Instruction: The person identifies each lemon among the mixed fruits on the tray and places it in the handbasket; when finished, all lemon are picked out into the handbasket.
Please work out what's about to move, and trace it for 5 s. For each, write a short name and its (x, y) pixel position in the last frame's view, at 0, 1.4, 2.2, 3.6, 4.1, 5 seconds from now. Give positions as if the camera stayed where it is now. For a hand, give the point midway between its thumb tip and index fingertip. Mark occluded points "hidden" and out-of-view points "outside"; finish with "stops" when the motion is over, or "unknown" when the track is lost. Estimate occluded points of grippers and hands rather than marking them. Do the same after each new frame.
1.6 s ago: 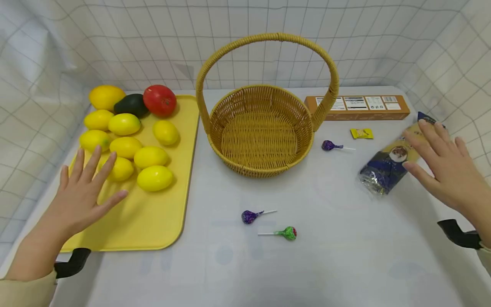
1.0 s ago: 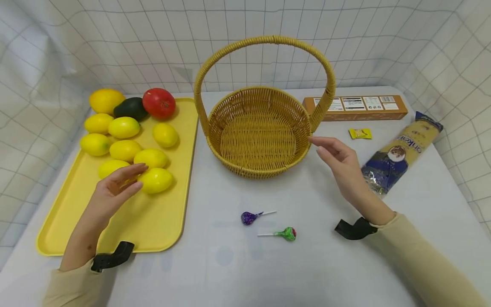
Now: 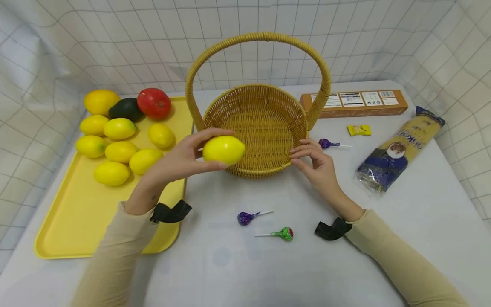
yellow lemon: (224, 150) (264, 146) stops
yellow lemon: (146, 161) (146, 161) (171, 162) (233, 144) stops
yellow lemon: (161, 135) (161, 135) (161, 135) (161, 135) (163, 133) (215, 141)
left hand: (221, 149) (126, 142) (176, 162) (139, 115) (157, 124) (216, 138)

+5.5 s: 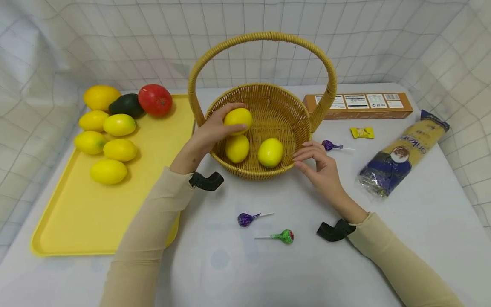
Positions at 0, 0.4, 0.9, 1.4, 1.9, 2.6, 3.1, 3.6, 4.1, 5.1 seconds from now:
yellow lemon: (238, 120) (252, 129) (263, 140) stops
yellow lemon: (109, 171) (109, 171) (109, 171) (109, 171) (109, 171) (117, 178) (230, 156) (254, 157) stops
left hand: (239, 116) (250, 124) (251, 133) (186, 138) (92, 153) (115, 172) (228, 154) (256, 157) (250, 158) (100, 137)

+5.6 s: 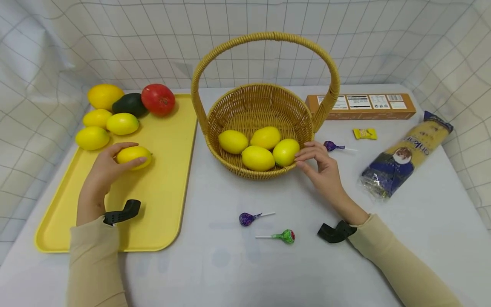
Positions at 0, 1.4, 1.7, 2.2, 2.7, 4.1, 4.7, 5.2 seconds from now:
yellow lemon: (134, 157) (229, 145) (228, 126) stops
yellow lemon: (92, 138) (92, 138) (92, 138) (92, 138) (97, 139) (240, 148) stops
left hand: (133, 149) (220, 137) (133, 109) (77, 125) (91, 129) (240, 151) (174, 128) (104, 118)

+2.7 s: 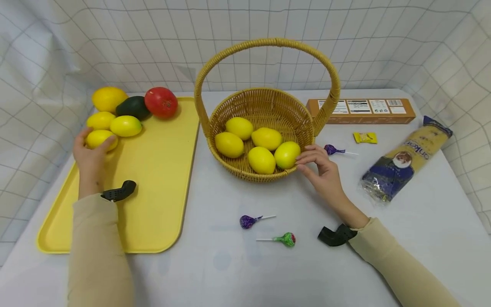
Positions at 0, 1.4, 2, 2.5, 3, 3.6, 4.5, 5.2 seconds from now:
yellow lemon: (101, 141) (242, 151) stops
yellow lemon: (126, 126) (126, 126) (126, 126) (126, 126) (127, 127) (215, 146) (291, 133) (290, 133)
left hand: (95, 131) (242, 153) (177, 131) (108, 120) (116, 122) (208, 139) (275, 125) unknown

